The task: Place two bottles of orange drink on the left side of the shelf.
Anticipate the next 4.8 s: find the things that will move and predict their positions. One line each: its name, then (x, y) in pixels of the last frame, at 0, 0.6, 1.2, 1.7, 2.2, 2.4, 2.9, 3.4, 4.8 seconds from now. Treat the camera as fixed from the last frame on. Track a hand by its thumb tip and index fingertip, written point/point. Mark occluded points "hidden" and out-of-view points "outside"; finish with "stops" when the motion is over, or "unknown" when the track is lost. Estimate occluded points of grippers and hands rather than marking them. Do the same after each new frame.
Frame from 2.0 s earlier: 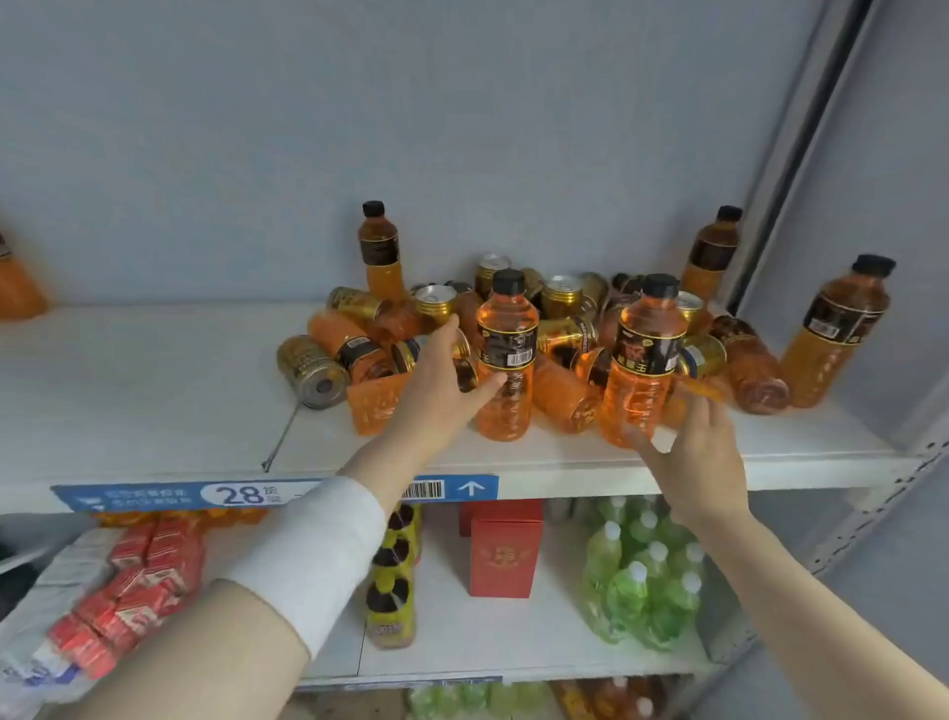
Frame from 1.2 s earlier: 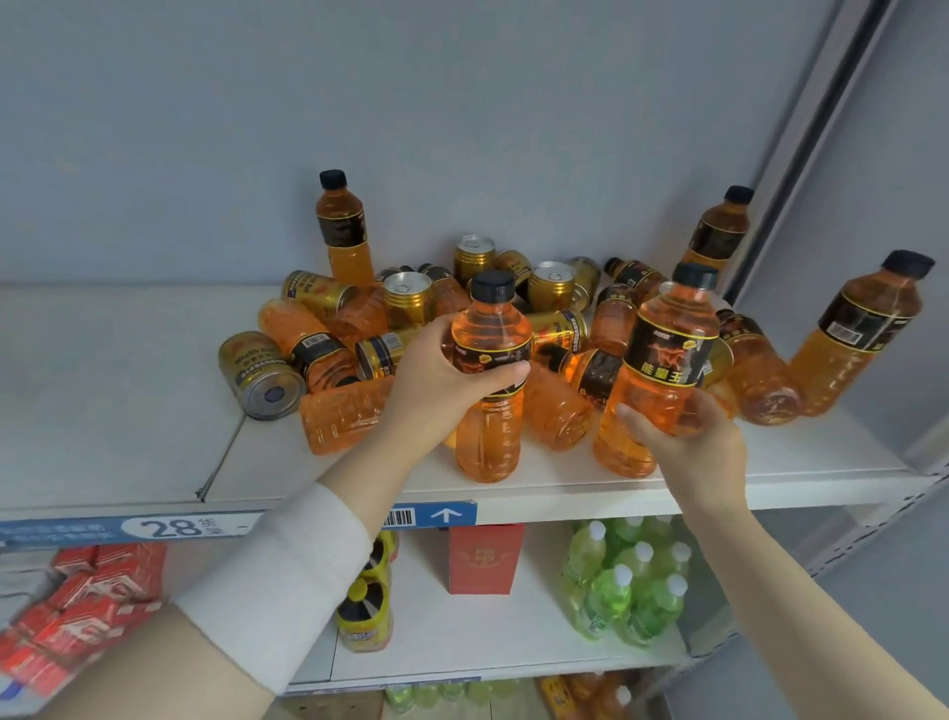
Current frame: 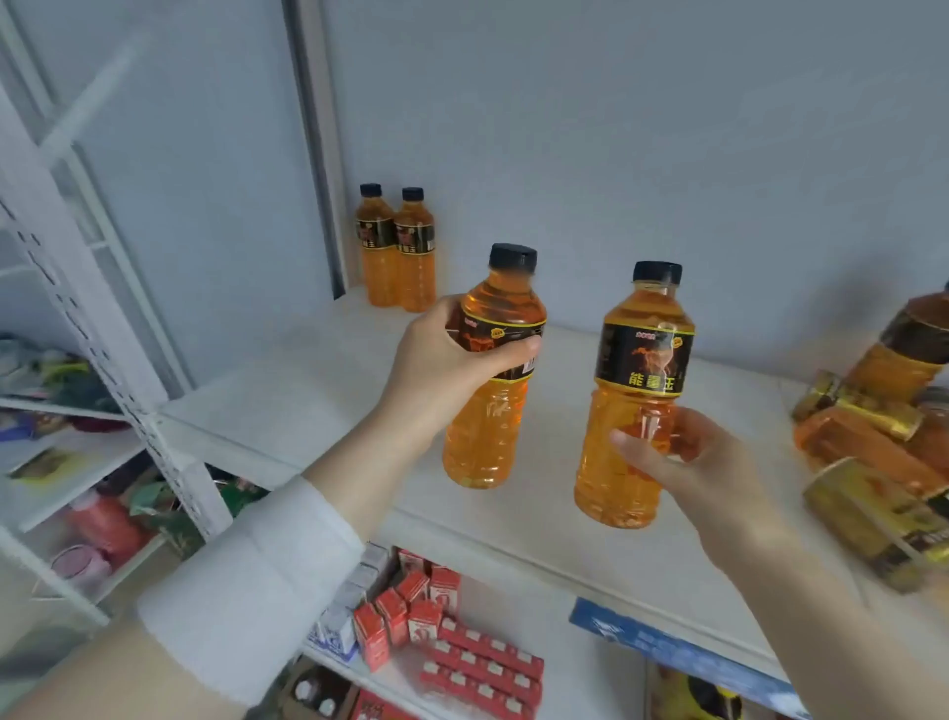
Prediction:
orange drink bottle: (494, 371) (464, 273) (461, 266) stops
orange drink bottle: (638, 398) (542, 283) (509, 271) (509, 270) (506, 262) stops
left hand: (537, 342)/(504, 308) (491, 255)/(470, 237) (482, 253)/(459, 226) (480, 251)/(456, 222) (483, 243)/(458, 173) (581, 272)/(561, 195) outside outside outside
right hand: (605, 430)/(630, 413) (520, 309)/(547, 294) (490, 295)/(525, 280) (489, 296)/(526, 281) (555, 295)/(603, 248) (665, 326)/(705, 256) outside outside outside

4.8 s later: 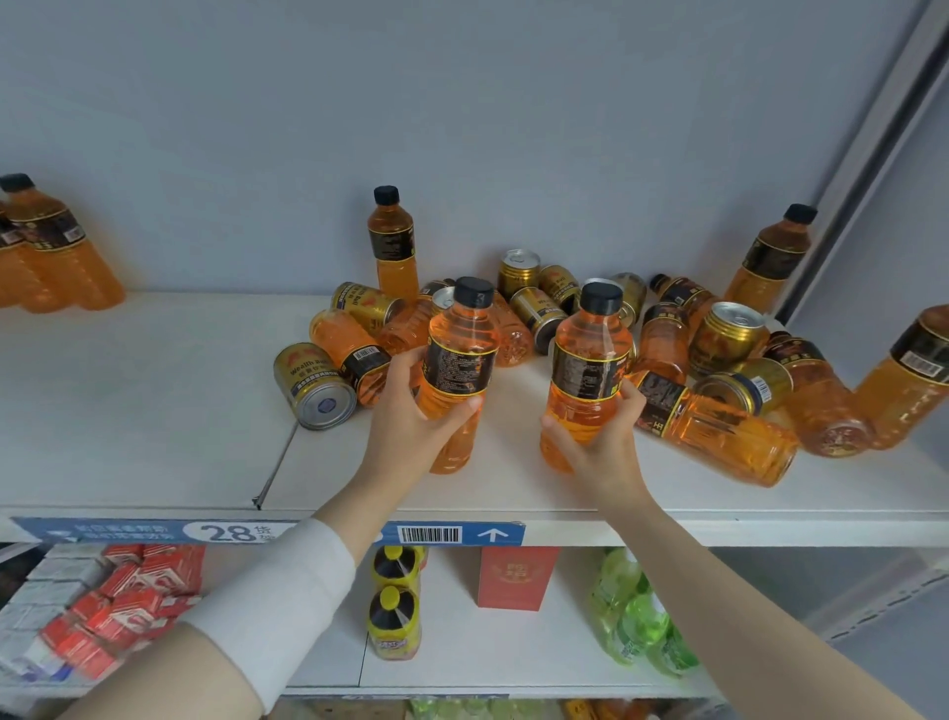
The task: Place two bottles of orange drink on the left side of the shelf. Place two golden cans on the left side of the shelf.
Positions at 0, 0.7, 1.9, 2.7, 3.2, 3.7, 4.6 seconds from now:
orange drink bottle: (457, 379) (425, 366) outside outside outside outside outside
orange drink bottle: (586, 379) (568, 374) outside outside outside outside outside
left hand: (477, 396)/(437, 343) (453, 387)/(402, 335) outside outside outside outside (335, 425)/(348, 350)
right hand: (542, 423)/(606, 375) (538, 427)/(561, 381) outside outside outside outside (381, 461)/(434, 385)

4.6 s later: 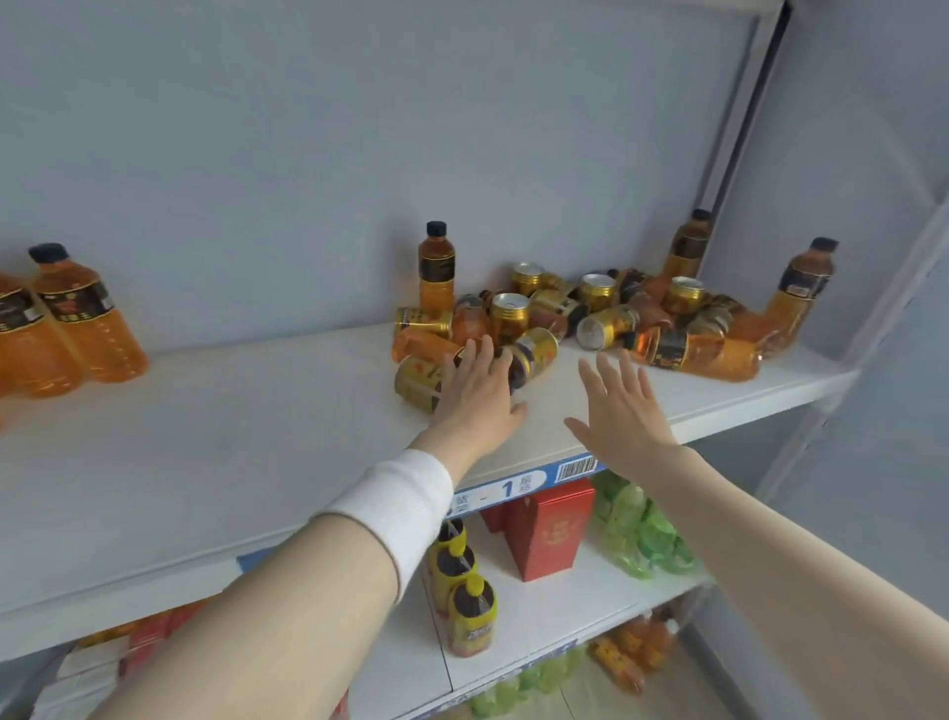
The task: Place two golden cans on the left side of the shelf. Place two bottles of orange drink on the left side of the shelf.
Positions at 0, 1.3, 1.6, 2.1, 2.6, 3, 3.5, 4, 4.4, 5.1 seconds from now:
golden can: (421, 382) (443, 397) (433, 390) (432, 395) (443, 389) (304, 347) (197, 346) (188, 347) (186, 342) (197, 345)
golden can: (531, 355) (516, 367) (523, 361) (512, 367) (536, 359) (437, 309) (312, 332) (285, 337) (284, 338) (265, 341)
left hand: (524, 391)/(504, 339) (453, 416)/(458, 360) (454, 354)/(390, 364) (442, 357)/(400, 388) (466, 383)/(419, 357) (329, 345)/(277, 313) (218, 352)/(180, 317) (209, 356)/(175, 319) (212, 351)/(162, 301) (426, 307)/(403, 254)
right hand: (564, 408)/(583, 347) (534, 371)/(508, 331) (531, 358)/(537, 316) (512, 335)/(537, 348) (535, 375)/(546, 321) (427, 318)/(446, 265) (282, 342)/(315, 297) (259, 352)/(286, 307) (258, 350)/(299, 305) (499, 297)/(497, 245)

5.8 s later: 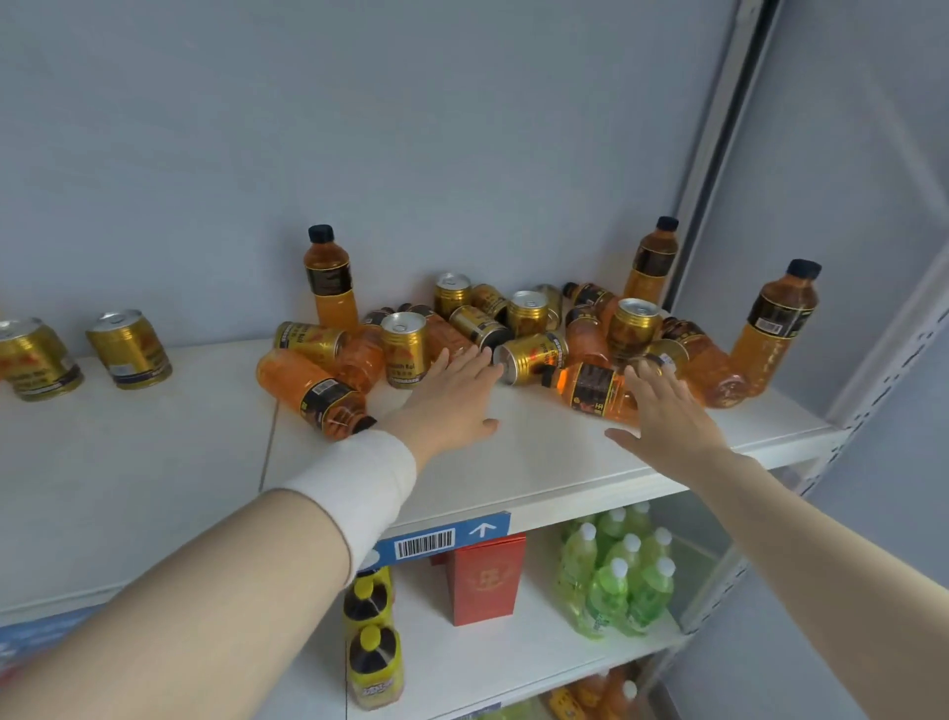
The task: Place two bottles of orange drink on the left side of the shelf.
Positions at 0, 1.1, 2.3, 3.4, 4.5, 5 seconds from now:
orange drink bottle: (603, 392) (620, 403) (618, 334) (463, 336) outside outside
orange drink bottle: (774, 328) (774, 328) (824, 283) (620, 284) outside outside
left hand: (499, 414)/(501, 351) (615, 360)/(562, 388) (635, 323)/(603, 294) (488, 325)/(426, 285) outside outside
right hand: (604, 422)/(627, 359) (654, 438)/(661, 380) (797, 299)/(830, 272) (596, 303)/(617, 272) outside outside

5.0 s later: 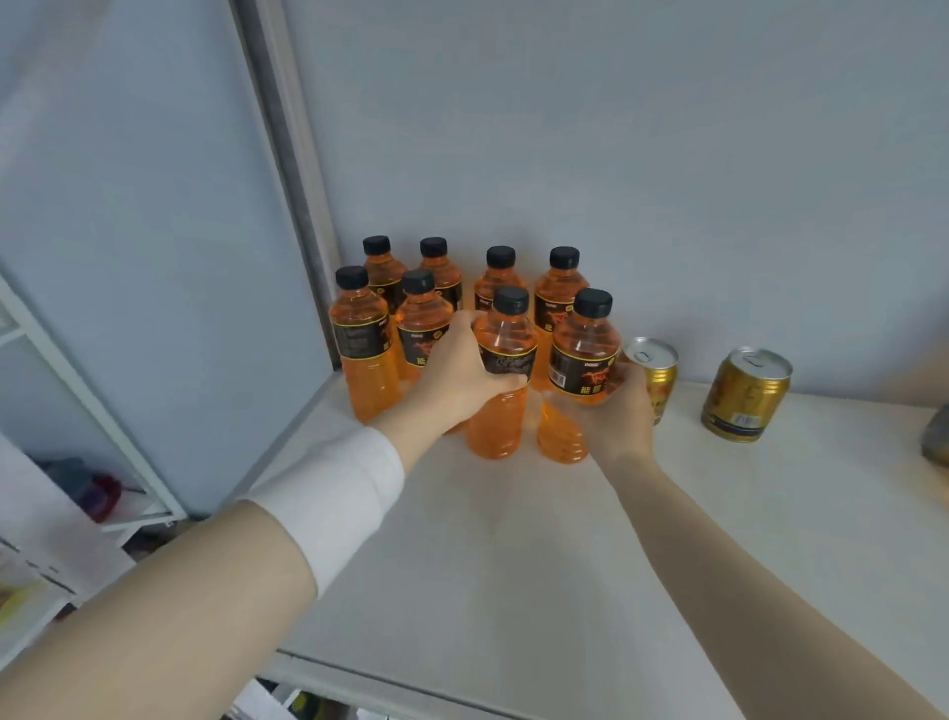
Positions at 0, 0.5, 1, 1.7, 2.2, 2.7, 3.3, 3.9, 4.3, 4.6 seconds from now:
orange drink bottle: (501, 374) (500, 364) (500, 350) stops
left hand: (530, 375)/(491, 310) (525, 365)/(494, 303) (546, 320)/(501, 224) outside outside outside outside outside outside outside
right hand: (546, 392)/(601, 364) (540, 382)/(602, 361) (682, 354)/(748, 293) outside unknown

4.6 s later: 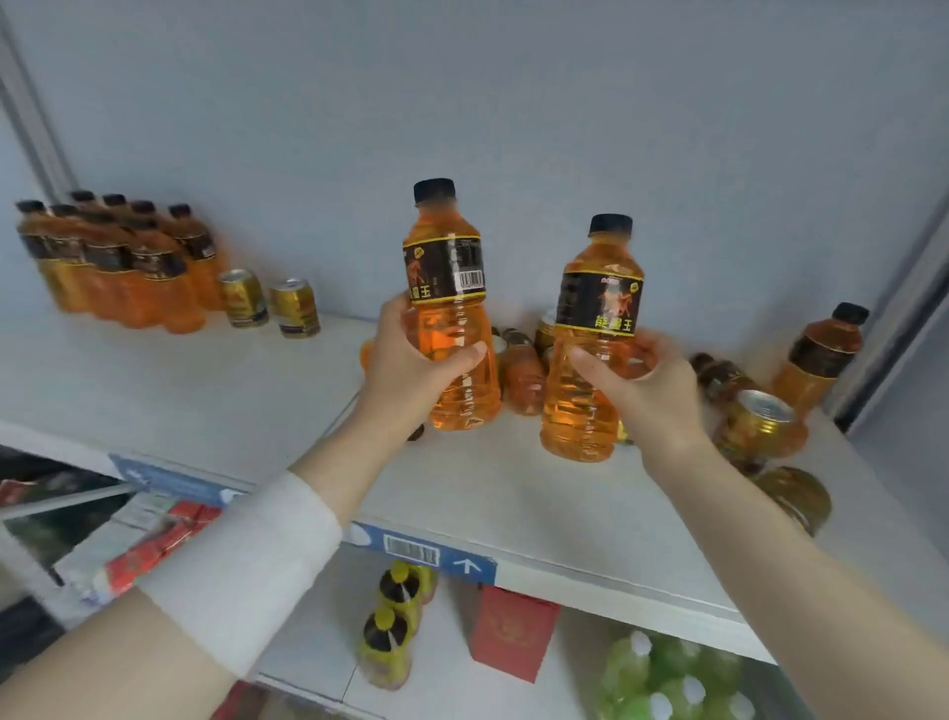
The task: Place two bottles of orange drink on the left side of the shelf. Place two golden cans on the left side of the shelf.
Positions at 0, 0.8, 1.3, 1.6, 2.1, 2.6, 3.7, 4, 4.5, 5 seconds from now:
orange drink bottle: (449, 307) (33, 324) outside outside (15, 275) (32, 274) (24, 276) (24, 276) hidden hidden
orange drink bottle: (593, 338) (146, 334) (66, 300) (9, 279) (33, 284) (60, 290) (69, 268) (69, 268) hidden hidden
left hand: (486, 350)/(435, 293) outside/(1, 280) outside outside outside (13, 259)/(10, 244) (5, 256)/(7, 221) (201, 295)/(222, 254) (506, 407)/(533, 359) (612, 443)/(610, 388)
right hand: (567, 344)/(614, 320) (112, 347)/(174, 313) (30, 314)/(93, 275) outside/(42, 261) (4, 299)/(66, 272) (26, 329)/(74, 306) (79, 314)/(119, 288) (249, 321)/(269, 279) (559, 470)/(613, 415) (771, 458)/(839, 503)

